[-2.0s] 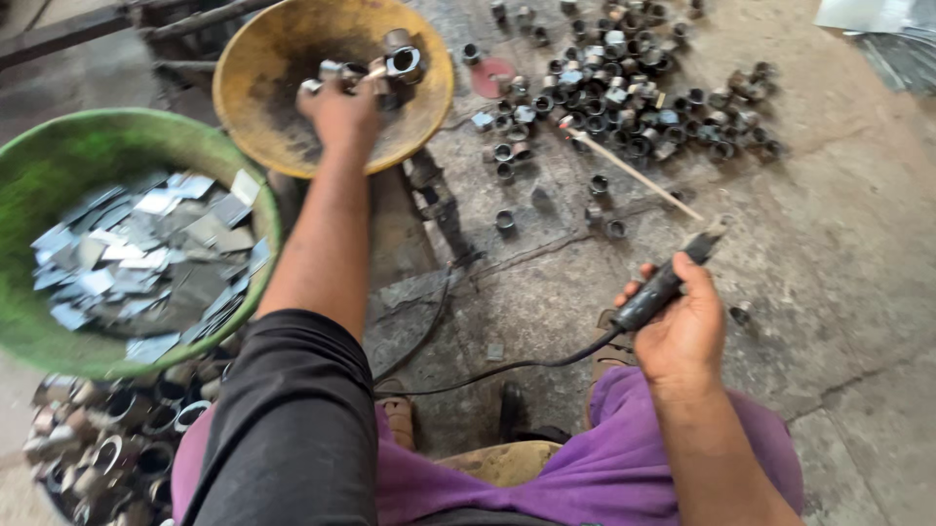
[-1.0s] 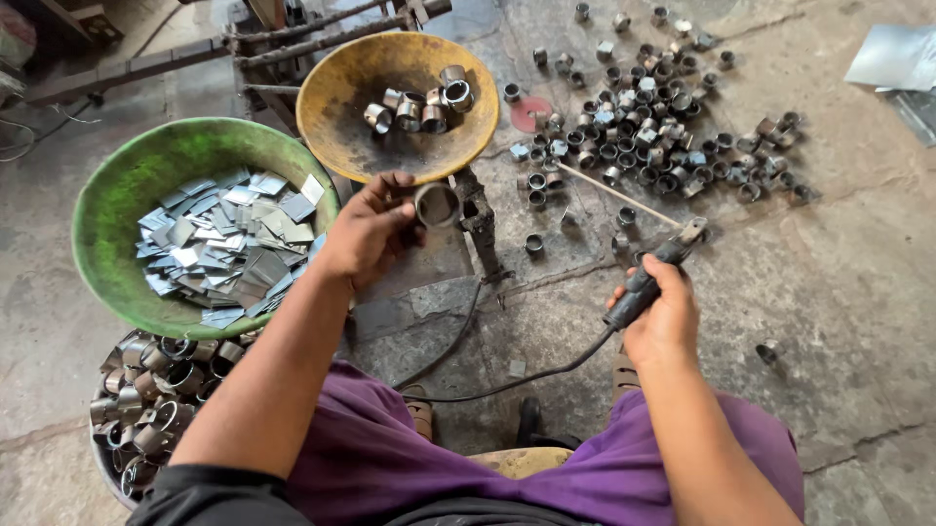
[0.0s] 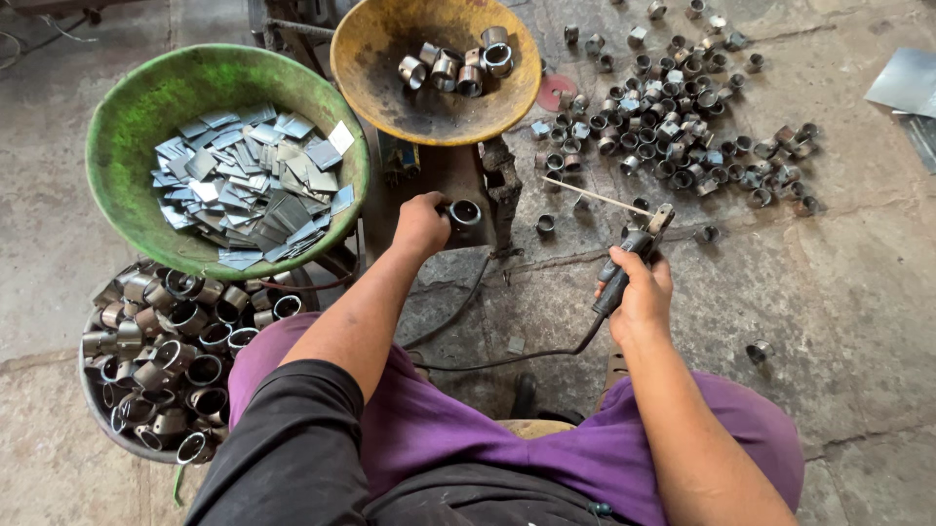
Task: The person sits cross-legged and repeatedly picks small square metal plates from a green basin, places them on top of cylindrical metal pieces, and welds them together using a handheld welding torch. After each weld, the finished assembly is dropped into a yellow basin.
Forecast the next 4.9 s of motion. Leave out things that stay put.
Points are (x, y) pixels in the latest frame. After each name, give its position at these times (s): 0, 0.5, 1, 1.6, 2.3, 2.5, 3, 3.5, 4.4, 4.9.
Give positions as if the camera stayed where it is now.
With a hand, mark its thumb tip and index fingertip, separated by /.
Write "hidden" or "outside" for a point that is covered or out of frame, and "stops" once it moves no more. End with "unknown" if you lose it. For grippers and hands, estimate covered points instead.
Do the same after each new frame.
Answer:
left hand: (442, 212)/(449, 201) (450, 230)/(458, 207) (301, 205)/(295, 189) (316, 227)/(298, 216) (312, 221)/(284, 208) (301, 224)/(282, 210) (451, 220)/(446, 210) (465, 226)/(463, 194) (283, 128)/(205, 113) (293, 180)/(221, 160)
right hand: (617, 250)/(630, 247) (619, 254)/(632, 245) (628, 258)/(638, 249) (620, 259)/(630, 252) (618, 259)/(626, 250) (617, 260)/(625, 250) (610, 262)/(622, 251) (617, 266)/(628, 254) (634, 271)/(642, 256) (615, 268)/(625, 254)

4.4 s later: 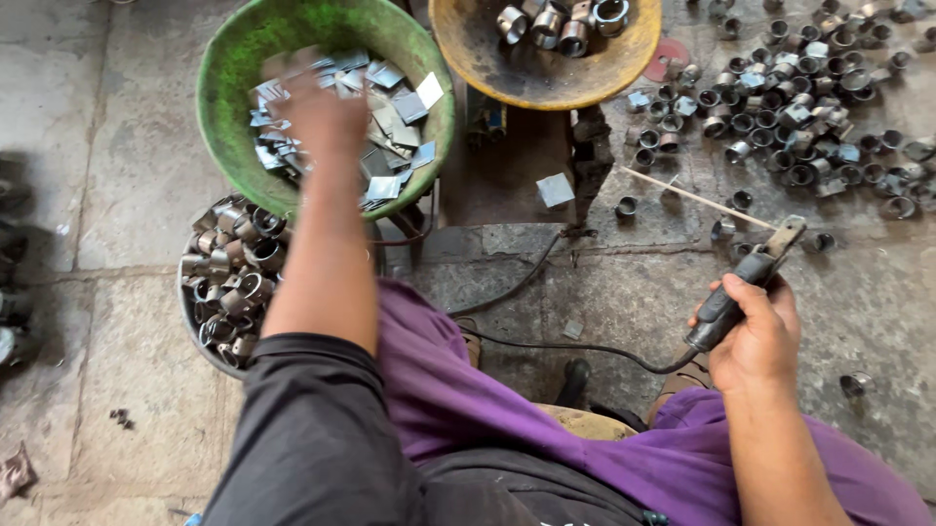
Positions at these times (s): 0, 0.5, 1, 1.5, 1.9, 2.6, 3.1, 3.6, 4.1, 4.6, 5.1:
welding electrode holder with rod: (743, 283) (724, 279) (722, 280) (717, 279) (717, 280) (713, 278) (714, 276) (719, 276) (706, 272) (686, 263) (683, 266)
left hand: (371, 73)/(297, 49) (374, 129)/(307, 101) (417, 129)/(345, 99) (445, 145)/(411, 96) (434, 148)/(425, 101) (385, 142)/(373, 107) (432, 138)/(420, 114) (542, 214)/(536, 183) (544, 209)/(536, 188) stops
right hand: (734, 282)/(746, 266) (712, 275)/(726, 260) (710, 276)/(723, 259) (706, 276)/(719, 260) (705, 277)/(720, 259) (701, 276)/(717, 258) (701, 275)/(716, 259) (701, 275)/(722, 257) (679, 264)/(711, 253) (658, 256)/(684, 248) (673, 249)/(682, 247)

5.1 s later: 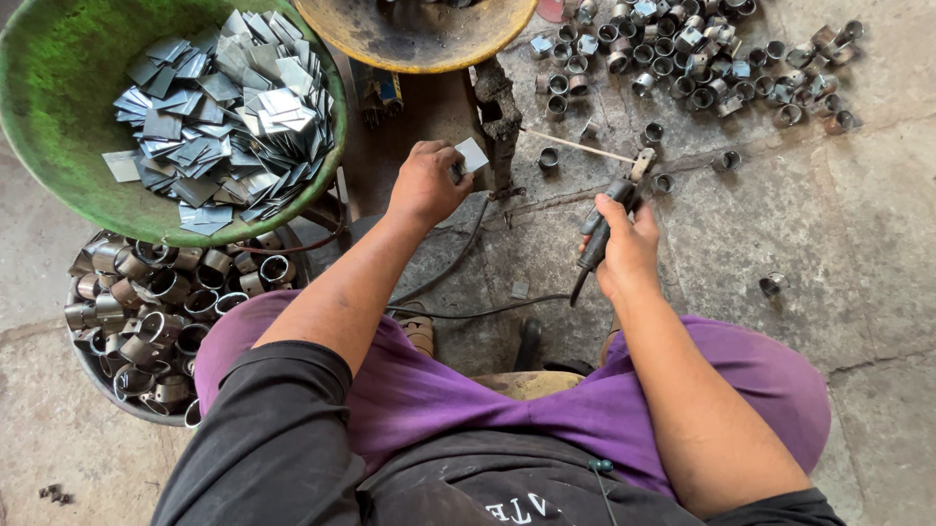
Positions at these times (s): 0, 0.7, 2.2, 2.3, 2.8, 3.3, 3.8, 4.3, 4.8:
welding electrode holder with rod: (614, 213) (627, 209) (581, 255) (581, 254) (581, 250) (594, 245) (590, 251) (606, 236) (615, 236)
left hand: (470, 175)/(459, 163) (464, 181)/(456, 167) (470, 189)/(461, 164) (469, 190)/(461, 163) (453, 189)/(457, 149) (469, 189)/(461, 164) stops
right hand: (601, 198)/(610, 194) (605, 199)/(632, 183) (549, 278)/(581, 243) (548, 278)/(580, 244) (555, 277)/(579, 254) (562, 262)/(594, 237) (553, 271)/(592, 228) (561, 255)/(603, 228) (569, 253)/(614, 228)

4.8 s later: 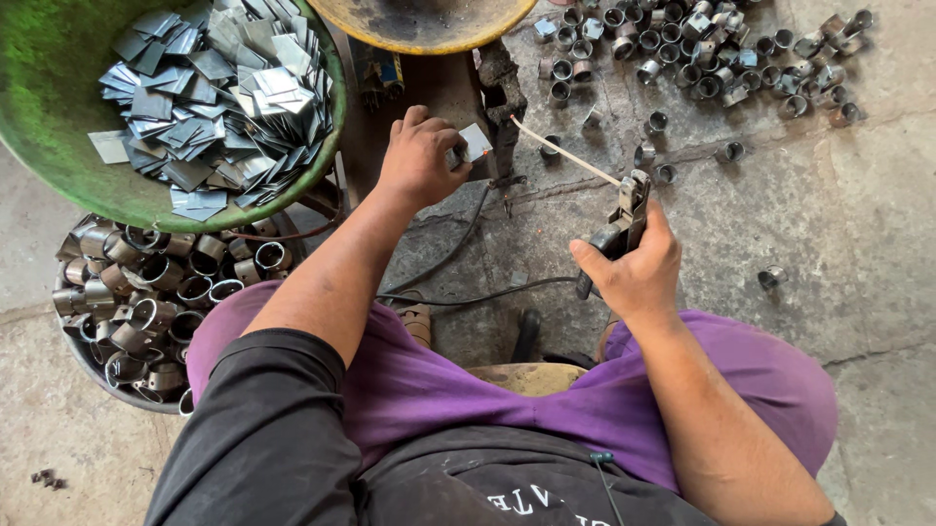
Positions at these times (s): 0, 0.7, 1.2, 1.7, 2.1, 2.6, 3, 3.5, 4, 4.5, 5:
welding electrode holder with rod: (622, 224) (627, 228) (629, 229) (604, 231) (596, 232) (594, 230) (590, 229) (606, 225) (612, 223) (624, 225) (660, 221)
small square metal plate: (474, 142) (469, 149) (479, 147) (455, 141) (455, 141) (455, 141) (455, 141) (455, 141) (459, 144) (459, 148) (479, 154)
left hand: (464, 166)/(458, 149) (433, 153)/(452, 84) (487, 175)/(471, 118) (433, 136)/(436, 48) (425, 106)/(416, 34) (430, 113)/(423, 39) (427, 117)/(427, 47) (429, 122)/(423, 47) (472, 183)/(456, 102) (472, 171)/(454, 100) (483, 179)/(482, 98)
right hand: (574, 242)/(621, 216) (578, 241)/(624, 221) (584, 244)/(626, 222) (563, 249)/(599, 230) (557, 253)/(591, 226) (555, 250)/(590, 225) (554, 249)/(586, 234) (566, 240)/(594, 213) (571, 240)/(609, 226) (581, 238)/(619, 226) (619, 224)/(653, 212)

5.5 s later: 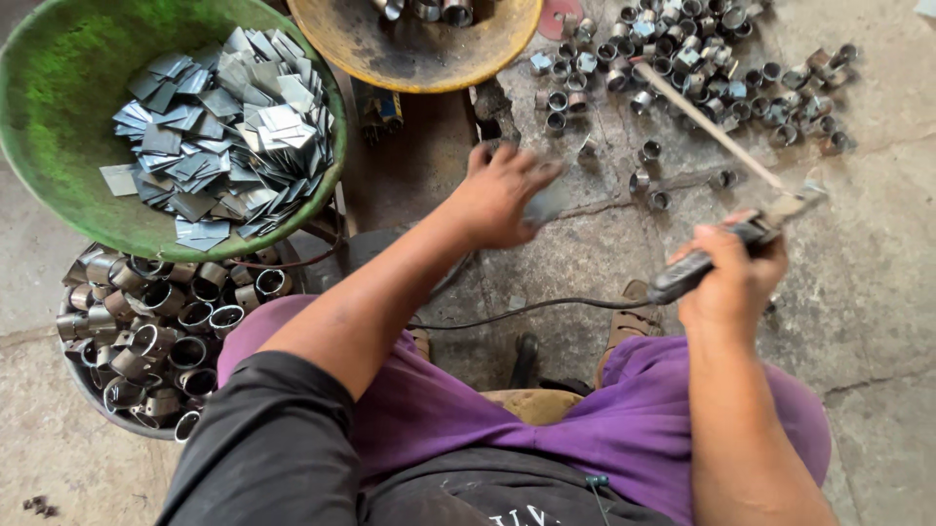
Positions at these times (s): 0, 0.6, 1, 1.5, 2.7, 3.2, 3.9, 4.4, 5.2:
welding electrode holder with rod: (724, 248) (715, 243) (722, 247) (703, 243) (641, 259) (633, 262) (636, 257) (635, 256) (619, 261)
cylindrical metal sleeve: hidden outside outside (451, 148) (460, 179) stops
small square metal plate: hidden hidden hidden hidden hidden hidden (320, 132) (457, 180) (463, 180)
left hand: (535, 233)/(569, 163) (532, 44)/(522, 16) (527, 13)/outside (447, 147)/(439, 124) (304, 120)/(284, 92) (308, 118)/(298, 102) (325, 153)/(299, 130) (456, 198)/(440, 160) (461, 202)/(447, 164)
right hand: (707, 230)/(738, 222) (716, 223)/(735, 216) (720, 227)/(738, 219) (691, 225)/(712, 217) (620, 238)/(644, 223) (613, 242)/(639, 232) (611, 240)/(639, 229) (596, 258)/(632, 246) (580, 268)/(615, 247)

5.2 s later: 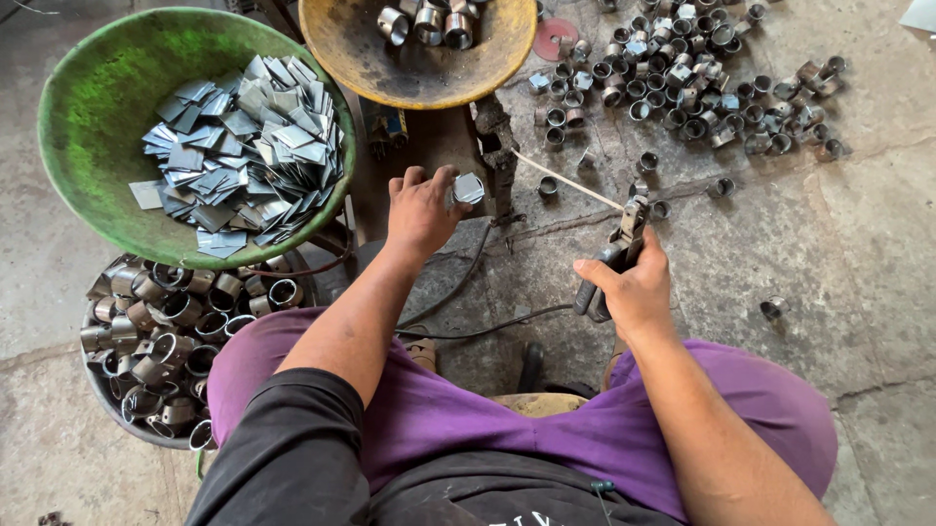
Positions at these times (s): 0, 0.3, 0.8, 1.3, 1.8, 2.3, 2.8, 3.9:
welding electrode holder with rod: (616, 256) (601, 259) (583, 264) (578, 266) (576, 266) (577, 266) (577, 262) (545, 267)
left hand: (467, 208)/(454, 174) (465, 205)/(459, 190) (464, 200)/(462, 192) (466, 202)/(463, 192) (468, 207)/(463, 192) (468, 207)/(462, 189) (467, 203)/(458, 176) (415, 150)/(405, 119)
right hand: (579, 262)/(611, 243) (563, 276)/(599, 251) (552, 285)/(591, 245) (549, 289)/(579, 253) (547, 289)/(577, 256) (548, 287)/(578, 250) (553, 287)/(579, 259) (510, 292)/(547, 241)

